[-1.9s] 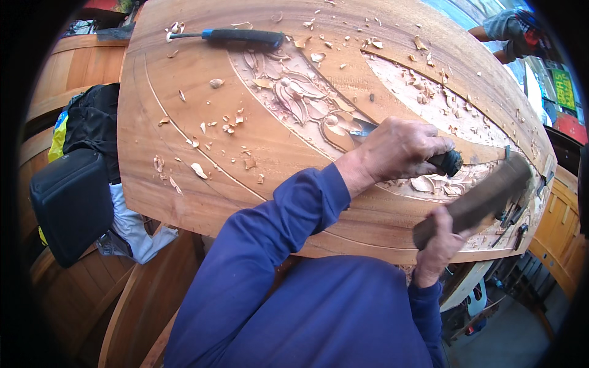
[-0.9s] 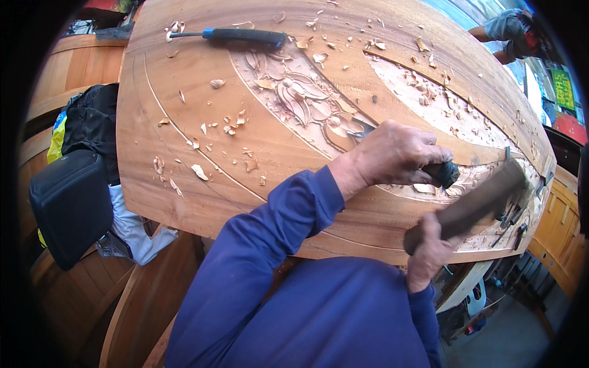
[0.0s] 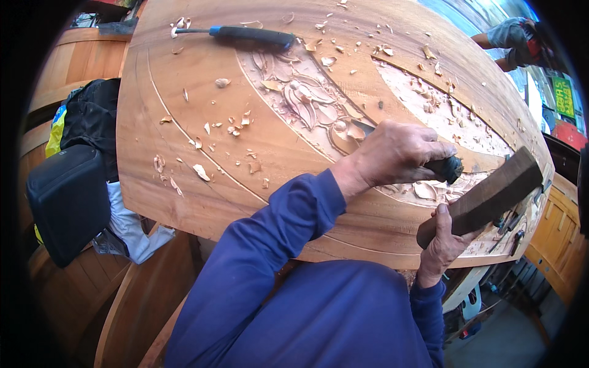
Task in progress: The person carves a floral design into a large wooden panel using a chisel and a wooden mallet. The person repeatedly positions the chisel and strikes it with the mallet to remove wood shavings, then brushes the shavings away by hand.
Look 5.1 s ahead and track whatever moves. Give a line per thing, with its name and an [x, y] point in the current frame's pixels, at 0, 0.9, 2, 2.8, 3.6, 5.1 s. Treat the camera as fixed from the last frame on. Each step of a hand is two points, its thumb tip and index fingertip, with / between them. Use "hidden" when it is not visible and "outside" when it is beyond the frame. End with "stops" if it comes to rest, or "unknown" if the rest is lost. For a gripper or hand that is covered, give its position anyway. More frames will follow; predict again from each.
wide gouge chisel with taped wooden handle: [408, 150] [409, 130] [315, 127] [289, 126] [408, 157] [407, 147]
dark wooden block mallet: [483, 201] [480, 153] [460, 193] [461, 194] [487, 217] [478, 163]
left hand: [437, 178]/[454, 150] [451, 146]/[460, 111] [342, 128]/[334, 77] [325, 120]/[306, 87] [447, 198]/[448, 160] [445, 186]/[451, 144]
right hand: [436, 207]/[474, 198] [435, 186]/[481, 164] [447, 225]/[476, 201] [447, 227]/[479, 203] [460, 236]/[477, 223] [437, 199]/[476, 184]

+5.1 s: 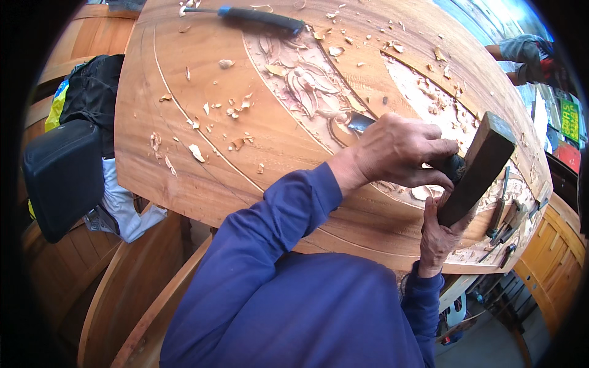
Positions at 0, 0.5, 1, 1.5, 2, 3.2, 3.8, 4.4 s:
wide gouge chisel with taped wooden handle: [408, 146] [408, 137] [366, 218] [305, 199] [304, 199] [291, 106] [296, 107] [295, 108]
dark wooden block mallet: [478, 171] [482, 160] [470, 219] [462, 211] [460, 209] [526, 127] [352, 86] [212, 102]
left hand: [443, 190]/[453, 148] [448, 176]/[457, 134] [397, 247]/[419, 215] [327, 199]/[346, 177] [330, 198]/[339, 167] [291, 94]/[264, 84] [300, 93]/[269, 87] [312, 95]/[267, 88]
right hand: [433, 203]/[473, 192] [432, 196]/[477, 182] [442, 233]/[463, 222] [436, 239]/[470, 224] [444, 239]/[475, 222] [472, 163]/[508, 98] [274, 63]/[222, 48] [275, 45]/[217, 61]

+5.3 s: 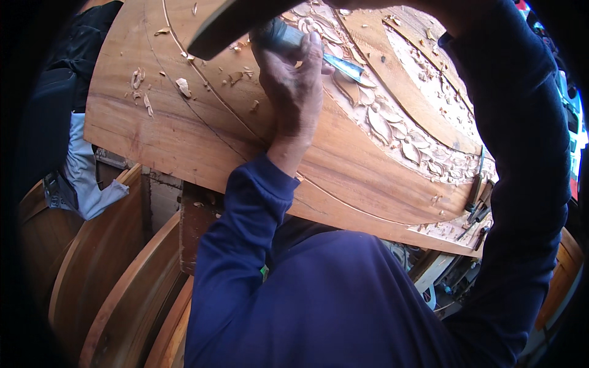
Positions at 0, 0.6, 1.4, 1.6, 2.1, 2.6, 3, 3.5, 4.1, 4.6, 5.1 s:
wide gouge chisel with taped wooden handle: [307, 51] [320, 53] [306, 56] [307, 57] [311, 58] [314, 57] [313, 58] [358, 71] [413, 115] [415, 108] [414, 106]
dark wooden block mallet: [237, 20] [238, 15] [234, 32] [242, 35] [247, 30] [236, 23] [247, 20] [462, 109] [461, 190] [468, 158] [468, 143]
left hand: [313, 36]/[296, 34] [322, 40]/[295, 30] [310, 43]/[282, 36] [311, 42]/[285, 36] [313, 41]/[286, 35] [315, 40]/[290, 37] [309, 40]/[291, 34] [363, 75]/[370, 49] [442, 148]/[442, 122] [441, 137]/[448, 110] [440, 135]/[447, 107]
right hand: outside outside [300, 2]/[276, 12] [299, 2]/[276, 4] outside/[274, 2] outside outside [438, 146]/[467, 117] [432, 205]/[455, 196] [438, 174]/[468, 164] [434, 160]/[463, 151]

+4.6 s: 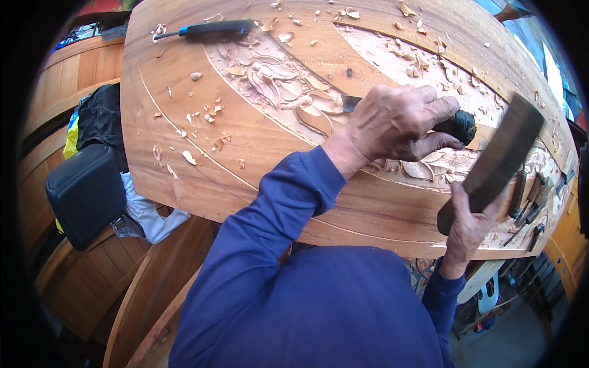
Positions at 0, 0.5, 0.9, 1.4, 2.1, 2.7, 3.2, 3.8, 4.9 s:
wide gouge chisel with taped wooden handle: [409, 116] [405, 115] [405, 113] [347, 186] [313, 202] [364, 225] [405, 193] [395, 190] [348, 197]
dark wooden block mallet: [494, 164] [491, 144] [477, 135] [470, 156] [471, 169] [474, 184] stops
left hand: [449, 146]/[452, 108] [446, 145]/[449, 105] [443, 140]/[446, 101] [389, 206]/[399, 162] [362, 198]/[350, 158] [387, 224]/[419, 212] [304, 113]/[293, 94] [284, 76]/[284, 60] [364, 234]/[364, 209]
right hand: [457, 186]/[498, 168] [449, 171]/[490, 151] [444, 165]/[486, 143] [440, 191]/[479, 161] [460, 203]/[489, 180] [387, 247]/[398, 214] [401, 222]/[404, 189] [394, 220]/[399, 189] [328, 236]/[345, 202]

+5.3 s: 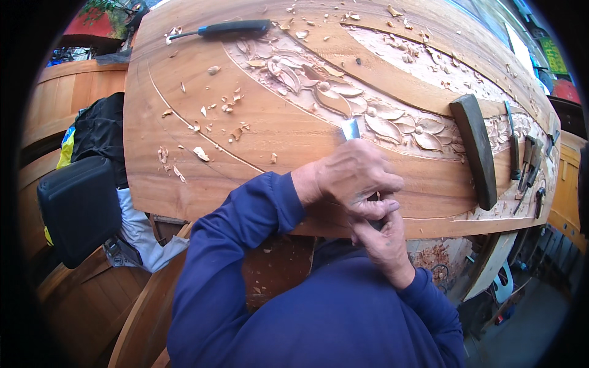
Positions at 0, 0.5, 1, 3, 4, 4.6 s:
wide gouge chisel with taped wooden handle: [364, 175] [361, 173] [360, 172] [361, 176] [365, 169] [371, 166]
left hand: [386, 207]/[379, 188] [385, 199]/[377, 185] [384, 187]/[377, 179] [391, 209]/[381, 180] [392, 169]/[374, 170] [402, 157]/[386, 161]
right hand: [353, 220]/[360, 197] [349, 214]/[355, 200] [348, 204]/[357, 188] [376, 200]/[376, 172] [410, 187]/[393, 183] [439, 211]/[424, 205]

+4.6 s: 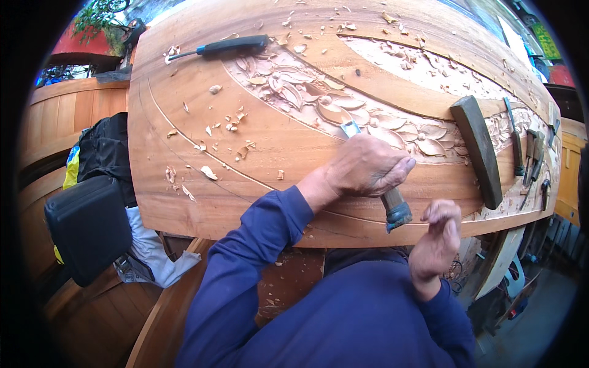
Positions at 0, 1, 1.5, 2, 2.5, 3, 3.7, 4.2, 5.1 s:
wide gouge chisel with taped wooden handle: [378, 177] [388, 162] [380, 155] [378, 166] [381, 166] [384, 159] [380, 149] [380, 146] [366, 191]
left hand: [408, 166]/[392, 171] [412, 139]/[402, 151] [408, 143]/[398, 153] [419, 176]/[405, 157] [411, 158]/[398, 160] [410, 145]/[399, 154] [407, 138]/[397, 145] [407, 138]/[392, 140] [409, 207]/[393, 179]
right hand: [446, 218]/[431, 212] [449, 172]/[433, 166] [444, 176]/[434, 173] [411, 184]/[400, 168] [410, 178]/[399, 171] [469, 182]/[443, 178] [444, 160]/[429, 154] [406, 149]/[405, 138] [385, 240]/[393, 198]

